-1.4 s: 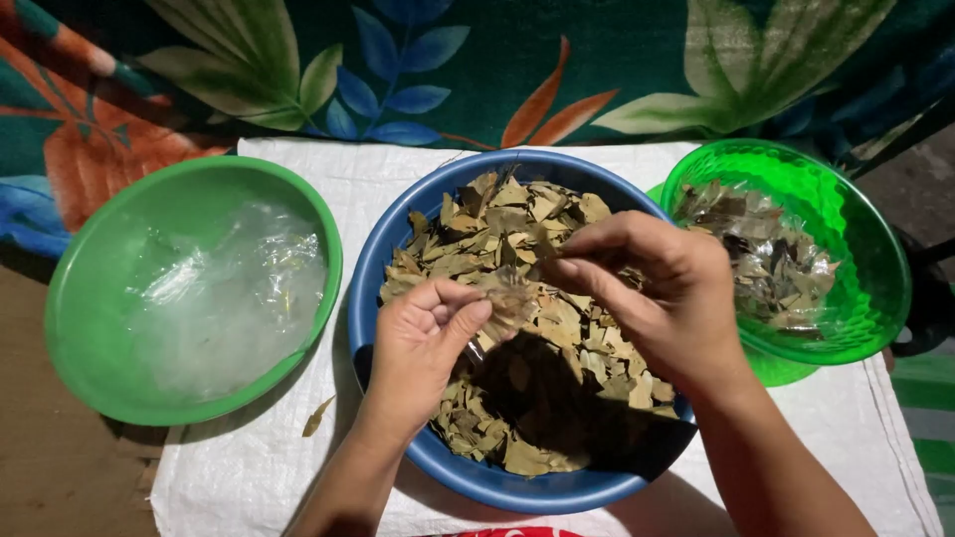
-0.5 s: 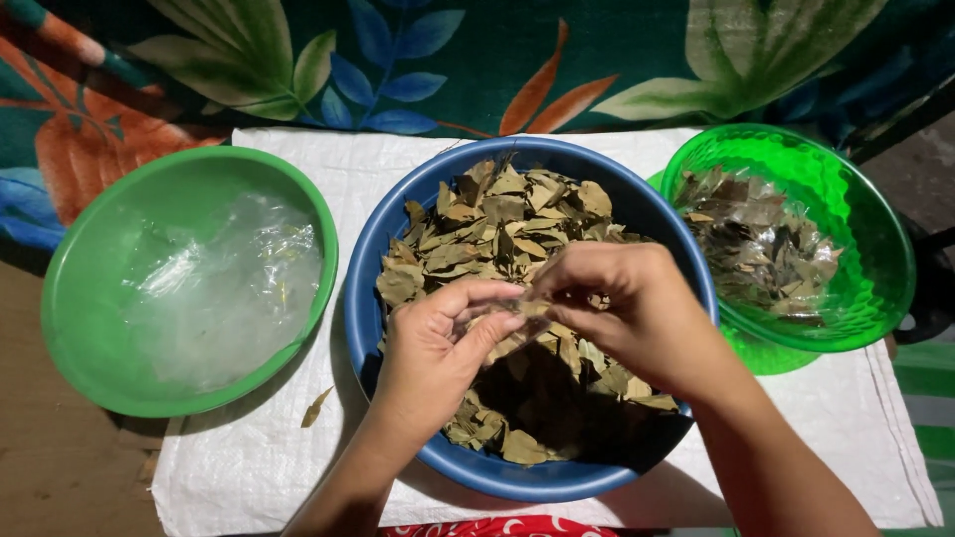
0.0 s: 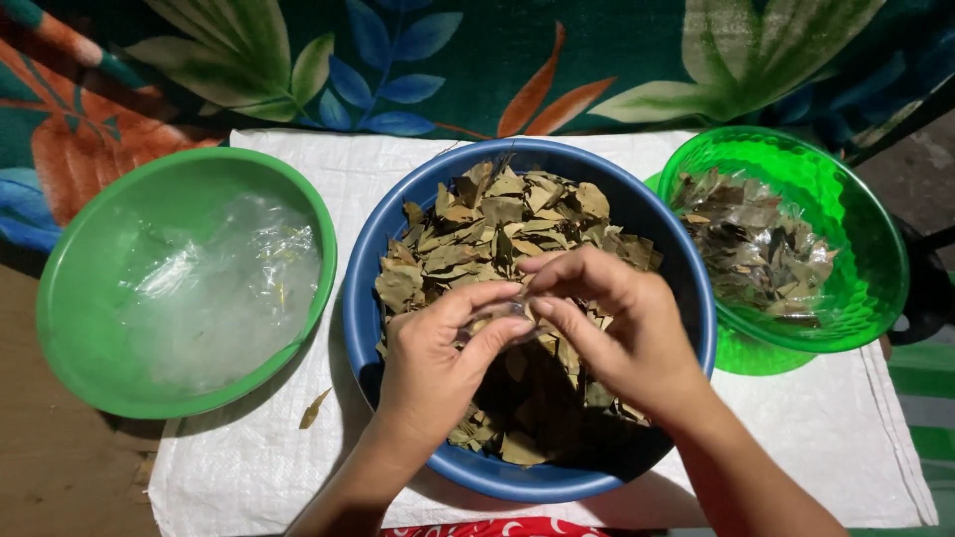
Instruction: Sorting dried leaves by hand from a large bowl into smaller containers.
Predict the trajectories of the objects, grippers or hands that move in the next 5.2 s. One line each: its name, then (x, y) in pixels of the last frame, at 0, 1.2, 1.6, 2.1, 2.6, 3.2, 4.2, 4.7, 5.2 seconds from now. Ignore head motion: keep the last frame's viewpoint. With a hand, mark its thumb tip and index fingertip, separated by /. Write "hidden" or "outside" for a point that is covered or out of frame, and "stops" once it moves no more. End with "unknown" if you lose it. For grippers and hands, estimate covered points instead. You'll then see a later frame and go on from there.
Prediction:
small clear plastic bag of leaves: (504, 315) (495, 334) (510, 343) (628, 311) hidden hidden hidden hidden hidden
small bunch of dried leaves: hidden hidden hidden hidden hidden hidden (570, 297) (545, 330) (581, 325)
left hand: (527, 324)/(521, 288) (508, 335)/(512, 277) (510, 358)/(519, 284) (507, 384)/(488, 291) (490, 377)/(484, 322) (478, 351)/(478, 320) (482, 355)/(487, 320) (540, 343)/(547, 325) (528, 333)/(532, 310)
right hand: (537, 305)/(535, 295) (519, 346)/(512, 329) (526, 351)/(561, 354) (690, 347)/(665, 305) (778, 312)/(773, 314) (611, 332)/(600, 314) (593, 295)/(588, 286) (542, 324)/(543, 316) (584, 305)/(597, 287)

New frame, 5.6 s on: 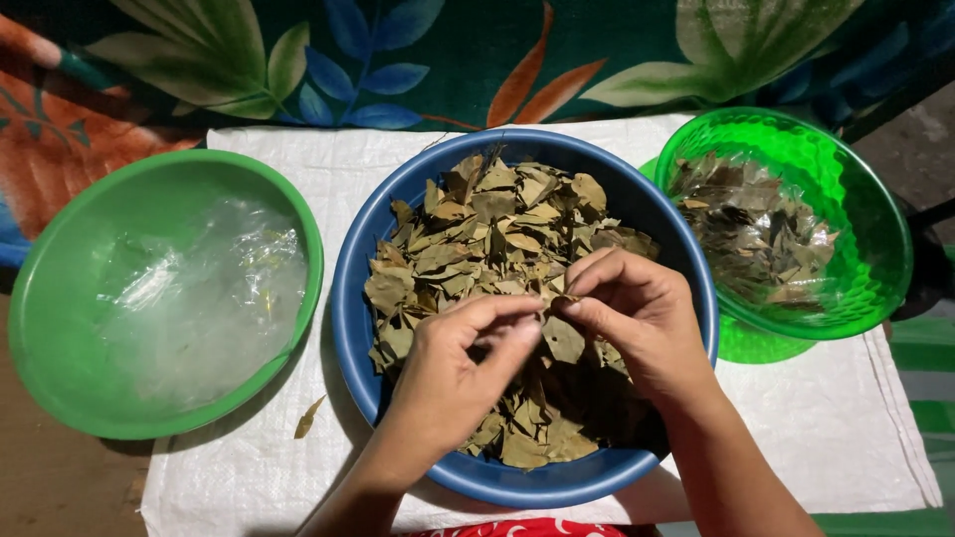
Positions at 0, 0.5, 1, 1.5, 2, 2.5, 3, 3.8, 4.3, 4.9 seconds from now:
small bunch of dried leaves: (561, 328) (521, 328) (563, 299) (625, 259) (621, 252) (572, 288) (572, 286) (588, 282) (563, 316) (565, 294)
left hand: (533, 331)/(545, 304) (515, 314)/(527, 320) (514, 331)/(536, 317) (531, 317)/(534, 312) (549, 338)/(553, 328) (552, 294)/(562, 271) (554, 291)/(567, 267) (509, 282)/(514, 278) (546, 298)/(550, 291) (536, 309)/(566, 225)
right hand: (565, 307)/(577, 297) (538, 347)/(523, 323) (578, 295)/(571, 291) (624, 266)/(637, 256) (620, 263)/(635, 246) (576, 308)/(585, 295) (573, 289)/(582, 267) (598, 282)/(606, 273) (574, 322)/(578, 311) (585, 305)/(594, 298)

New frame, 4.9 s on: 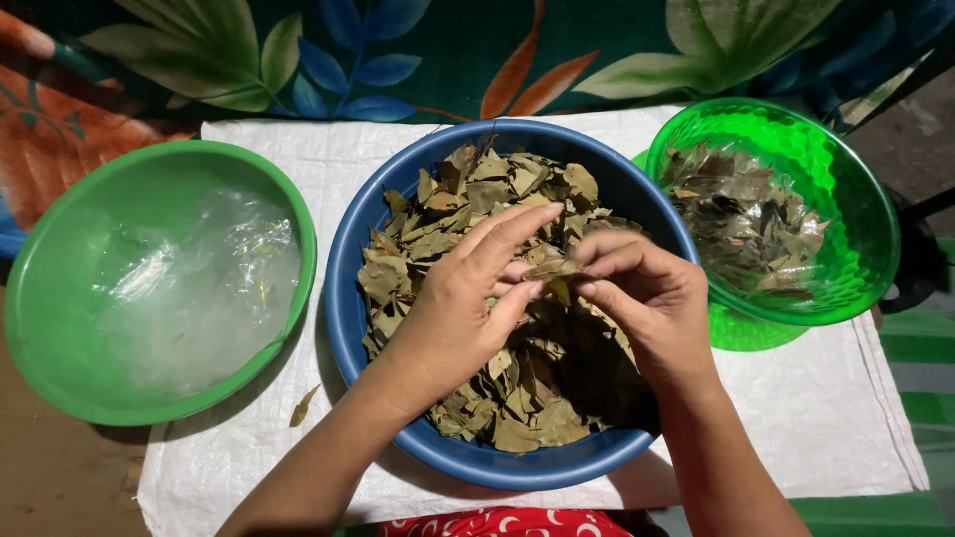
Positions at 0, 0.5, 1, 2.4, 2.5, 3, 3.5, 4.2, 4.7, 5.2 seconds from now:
small clear plastic bag: hidden hidden hidden (149, 261) (136, 283) (107, 267) (247, 261) (535, 249) (496, 240) (507, 251)
small bunch of dried leaves: (558, 276) (566, 280) (556, 293) (562, 283) (563, 282) (566, 280) (525, 349) (559, 288) (621, 276) (566, 210)
left hand: (529, 291)/(558, 205) (571, 304)/(570, 265) (488, 286)/(497, 227) (134, 209)/(87, 233) (130, 232)/(109, 247) (65, 164)/(43, 213) (457, 217)/(451, 202) (504, 273)/(514, 259) (491, 245)/(471, 220) (507, 269)/(484, 210)
right hand: (578, 287)/(587, 280) (573, 287)/(588, 275) (568, 294)/(568, 288) (575, 287)/(578, 278) (575, 287)/(578, 278) (577, 284)/(583, 271) (534, 348)/(527, 236) (561, 291)/(548, 264) (626, 284)/(623, 231) (570, 211)/(586, 198)

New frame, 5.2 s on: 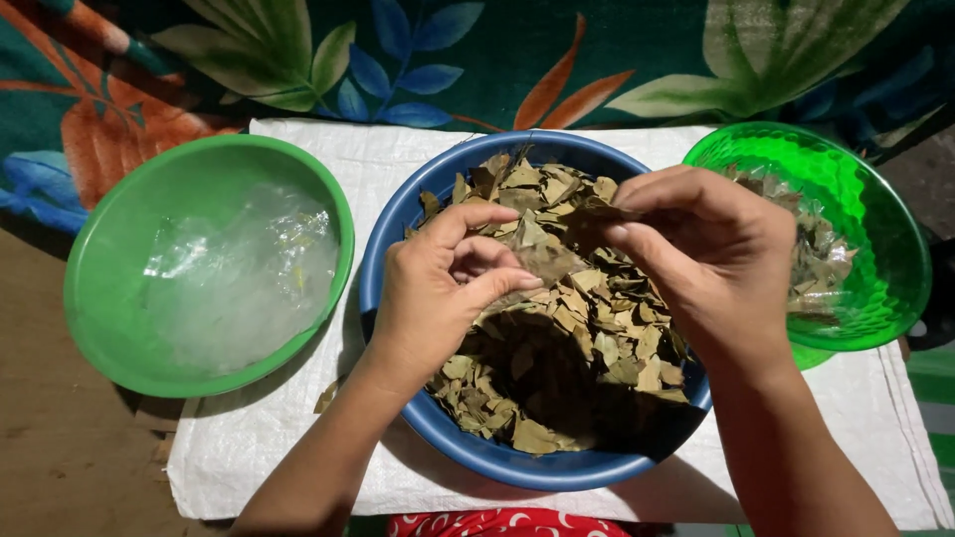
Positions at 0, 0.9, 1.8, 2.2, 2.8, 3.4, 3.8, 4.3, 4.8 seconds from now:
small clear plastic bag: (537, 261) (532, 276) (535, 271) (524, 273) (534, 289) (525, 274) (527, 274) (521, 270) (526, 276)
small bunch of dried leaves: (600, 224) (556, 272) (559, 260) (549, 263) (540, 286) (521, 268) (523, 269) (516, 267) (522, 274)
left hand: (536, 278)/(518, 219) (524, 254)/(527, 210) (545, 279)/(535, 237) (540, 280)/(539, 250) (570, 307)/(552, 282) (534, 283)/(529, 254) (530, 285)/(533, 272) (518, 277)/(533, 273) (533, 295)/(541, 270)
right hand: (604, 226)/(621, 214) (569, 272)/(562, 267) (567, 264)/(591, 244) (562, 280)/(566, 256) (553, 288)/(573, 287) (597, 253)/(603, 212) (602, 243)/(614, 218) (579, 252)/(580, 225) (583, 255)/(595, 243)

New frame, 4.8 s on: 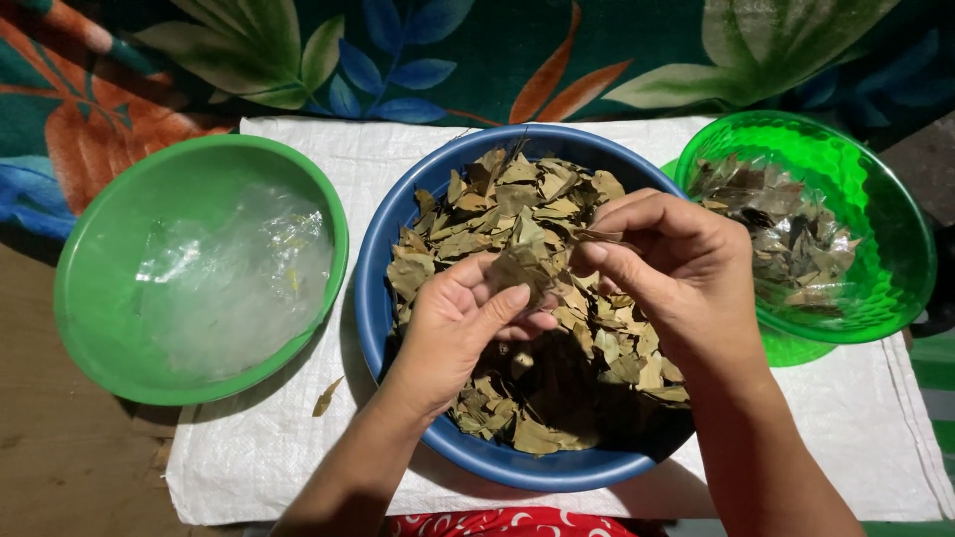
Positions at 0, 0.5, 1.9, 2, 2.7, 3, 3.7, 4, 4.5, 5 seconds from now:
small clear plastic bag: (524, 274) (522, 282) (529, 290) (514, 281) (498, 283) (500, 289) (511, 298) (490, 293) (498, 301) (508, 309)
small bunch of dried leaves: (519, 272) (522, 280) (526, 287) (511, 279) (495, 281) (493, 288) (499, 301) (484, 296) (489, 304) (501, 312)
left hand: (531, 293)/(539, 267) (545, 301)/(550, 273) (529, 290)/(527, 273) (507, 280)/(505, 260) (482, 283)/(480, 254) (494, 299)/(491, 251) (516, 304)/(520, 270) (491, 296)/(497, 269) (499, 298)/(507, 271) (501, 308)/(516, 281)
right hand: (582, 253)/(594, 240) (548, 297)/(559, 288) (566, 287)/(557, 278) (584, 265)/(565, 246) (561, 296)/(546, 278) (578, 272)/(565, 242) (570, 266)/(564, 251) (567, 322)/(530, 307) (558, 292)/(558, 299) (569, 285)/(574, 262)

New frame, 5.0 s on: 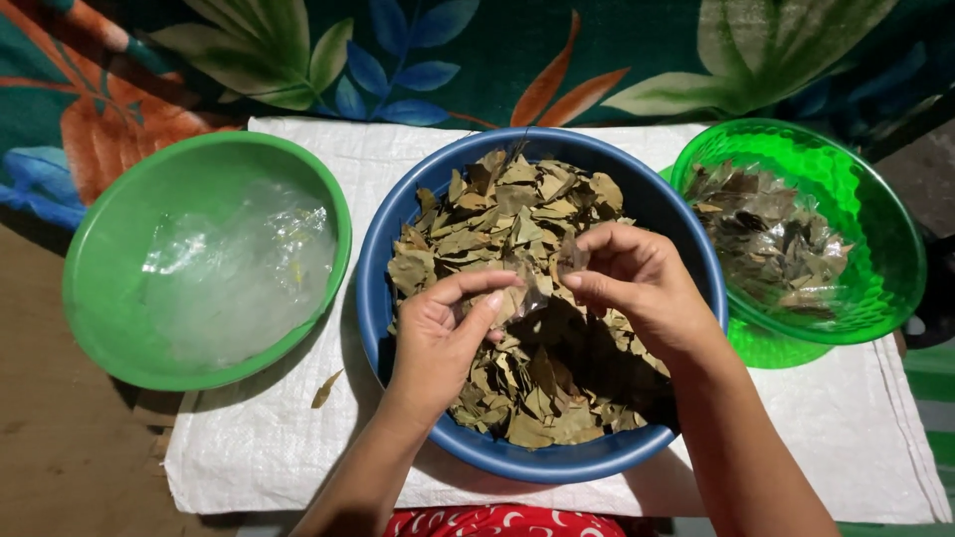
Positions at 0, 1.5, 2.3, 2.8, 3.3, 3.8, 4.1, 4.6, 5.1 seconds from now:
small clear plastic bag: (503, 300) (514, 306) (520, 296) (519, 298) (512, 302) (526, 296) (529, 294) (518, 312) (489, 316)
small bunch of dried leaves: (495, 303) (511, 306) (514, 298) (513, 298) (509, 302) (520, 297) (526, 294) (515, 312) (484, 316)
dried leaf piece: (571, 261) (533, 295) (558, 272) (563, 268) hidden hidden hidden hidden hidden
left hand: (496, 299)/(511, 273) (522, 312)/(528, 305) (500, 299)/(489, 247) (514, 304)/(511, 264) (525, 314)/(524, 275) (517, 312)/(516, 260) (519, 319)/(505, 245) (544, 323)/(493, 228) (499, 326)/(505, 312)
right hand: (563, 279)/(568, 257) (534, 325)/(529, 321) (572, 279)/(573, 267) (563, 279)/(560, 261) (542, 312)/(531, 299) (576, 274)/(572, 275) (565, 282)/(561, 275) (540, 306)/(517, 304) (595, 306)/(573, 287)

